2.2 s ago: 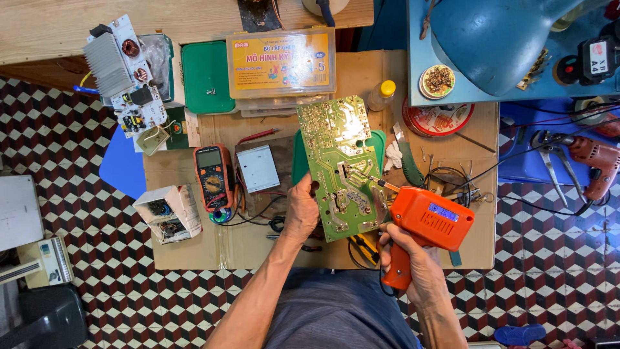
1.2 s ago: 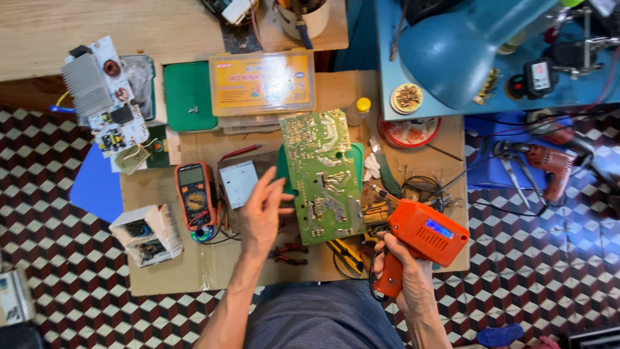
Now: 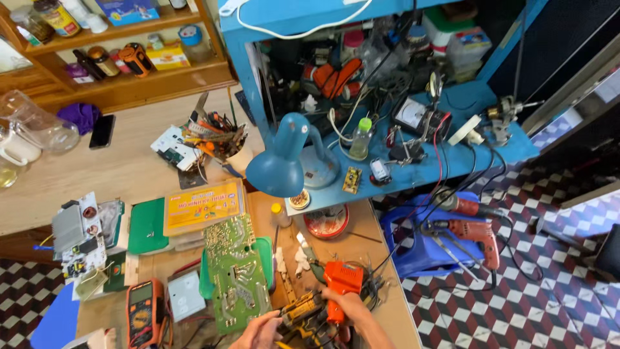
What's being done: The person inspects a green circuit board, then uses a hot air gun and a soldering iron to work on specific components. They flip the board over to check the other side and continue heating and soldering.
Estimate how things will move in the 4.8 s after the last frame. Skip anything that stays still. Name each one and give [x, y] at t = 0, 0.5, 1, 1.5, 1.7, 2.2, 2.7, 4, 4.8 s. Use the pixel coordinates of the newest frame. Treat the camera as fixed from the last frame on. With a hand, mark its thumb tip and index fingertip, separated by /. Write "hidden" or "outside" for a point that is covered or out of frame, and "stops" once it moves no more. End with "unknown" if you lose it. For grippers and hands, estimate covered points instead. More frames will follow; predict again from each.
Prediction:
orange soldering gun: [342, 281] [337, 281] [330, 280] [312, 262] stops
long beige desoldering pump: hidden hidden hidden hidden hidden hidden hidden [296, 62] [405, 32]
left hand: [274, 318]/[276, 309] [302, 262]/[317, 268] [304, 284]/[312, 276] [276, 281]/[291, 274] [295, 286]/[308, 270] [404, 238]/[397, 223] [390, 78]/[372, 67] [365, 75]/[350, 79] [392, 90]/[384, 84]
right hand: [325, 290]/[328, 299] [353, 270]/[353, 263] [355, 318]/[366, 300] outside/[401, 339] [456, 300]/[451, 290] [482, 211]/[467, 202] [411, 34]/[407, 29] [316, 61]/[313, 56] [443, 44]/[433, 42]

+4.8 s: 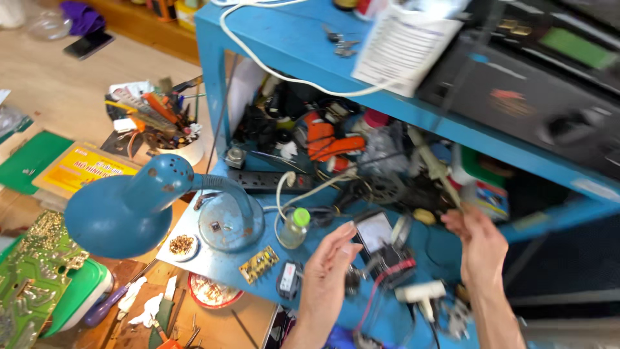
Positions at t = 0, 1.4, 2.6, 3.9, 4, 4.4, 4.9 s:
long beige desoldering pump: [436, 169] outside outside outside outside outside outside
left hand: [348, 248]/[352, 228] outside outside outside outside outside outside
right hand: [470, 215]/[462, 203] outside outside outside outside outside outside

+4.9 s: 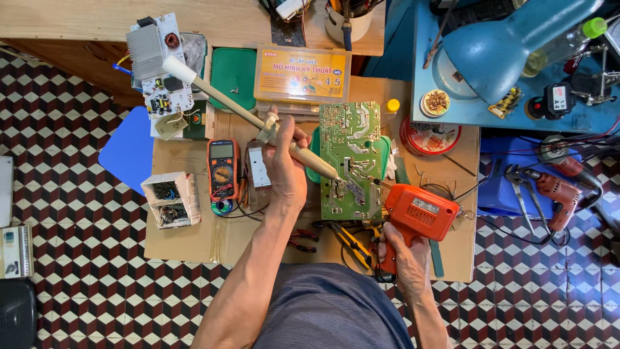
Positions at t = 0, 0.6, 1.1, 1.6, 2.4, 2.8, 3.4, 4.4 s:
orange soldering gun: [419, 213] [417, 208] [417, 207] [486, 147] [484, 143] [498, 185] [420, 219] [413, 214]
long beige desoldering pump: [262, 126] [272, 130] [275, 131] [272, 142] [270, 135] [260, 151] [253, 150] [253, 151]
left hand: [287, 125]/[278, 107] [298, 132]/[298, 120] [298, 133]/[297, 122] [297, 138]/[298, 129] [294, 132]/[293, 124] [276, 134]/[279, 137] [276, 131]/[282, 140] [281, 135]/[283, 140]
right hand: [388, 226]/[390, 223] [384, 222]/[385, 222] [385, 222]/[386, 220] [451, 150]/[449, 151] [448, 148]/[444, 153] [454, 187]/[460, 180] [387, 226]/[391, 221] [381, 220]/[387, 215]

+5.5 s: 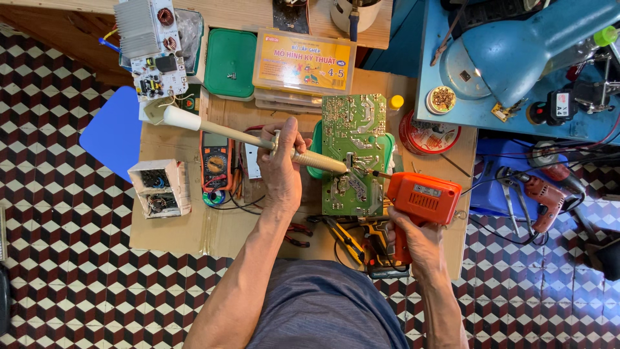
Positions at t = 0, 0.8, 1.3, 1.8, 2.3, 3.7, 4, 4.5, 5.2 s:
green circuit board: [353, 155] [353, 155] [353, 155] [353, 155] [353, 155] [353, 155] [356, 154] [366, 152] [423, 106]
orange soldering gun: [421, 200] [420, 199] [420, 200] [420, 201] [422, 207] [414, 211] [409, 207] [432, 213] [432, 213]
long beige desoldering pump: [260, 142] [264, 137] [268, 137] [296, 122] [304, 113] [287, 141] stops
left hand: [291, 126]/[289, 134] [298, 122]/[296, 127] [302, 122]/[299, 127] [339, 117]/[333, 121] [350, 111]/[340, 112] [300, 174]/[295, 175] [328, 194]/[320, 190] [345, 188]/[343, 174] [410, 138]/[408, 130]
right hand: [391, 214]/[394, 210] [390, 212]/[391, 209] [390, 213]/[392, 210] [390, 213]/[392, 210] [394, 217]/[393, 214] [408, 206]/[397, 210] [397, 210]/[402, 224] [392, 188]/[382, 181] [446, 156]/[438, 146]

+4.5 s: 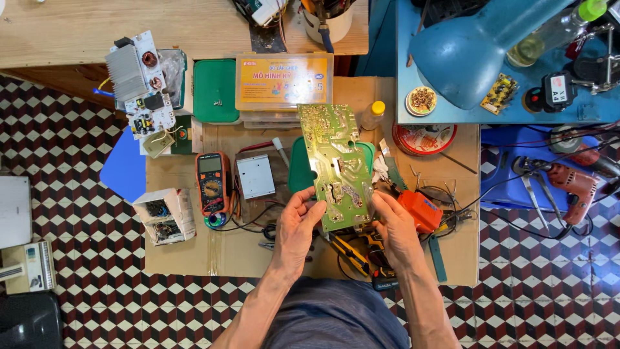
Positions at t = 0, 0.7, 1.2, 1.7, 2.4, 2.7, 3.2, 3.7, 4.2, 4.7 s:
green circuit board: [336, 167] [387, 114] [394, 97] [393, 95] [397, 101] [392, 102] [397, 97] [386, 102] stops
left hand: [321, 205]/[322, 189] [383, 146]/[386, 137] [385, 140]/[388, 132] [378, 139]/[382, 132] [387, 126]/[388, 117] [383, 130]/[382, 124] [363, 124]/[380, 123] [361, 134]/[370, 130] [366, 136]/[372, 132] [371, 132]/[375, 123]
right hand: [377, 197]/[370, 190] [429, 160]/[421, 149] [433, 146]/[425, 133] [432, 143]/[425, 131] [427, 147]/[414, 135] [428, 147]/[415, 136] [434, 144]/[423, 132] [428, 147]/[421, 136] stops

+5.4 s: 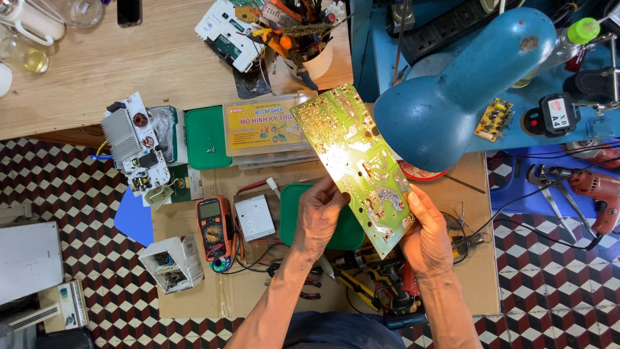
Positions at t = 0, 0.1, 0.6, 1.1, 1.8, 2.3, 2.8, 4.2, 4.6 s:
green circuit board: [355, 170] [355, 170] [354, 169] [351, 170] [364, 165] [362, 156] [361, 160] [350, 167] [349, 172]
left hand: [345, 187]/[352, 174] [344, 187]/[352, 174] [345, 196]/[351, 178] [339, 198]/[345, 183] [342, 190]/[355, 171] [361, 170]/[356, 154] [360, 174]/[355, 156] [343, 168]/[344, 164] [341, 171]/[342, 166]
right hand: [415, 197]/[403, 184] [414, 196]/[404, 183] [412, 197]/[404, 185] [416, 200]/[406, 187] [423, 199]/[417, 184] [416, 199]/[414, 181] [413, 206]/[412, 187] [400, 211]/[400, 194] [398, 212]/[399, 194]

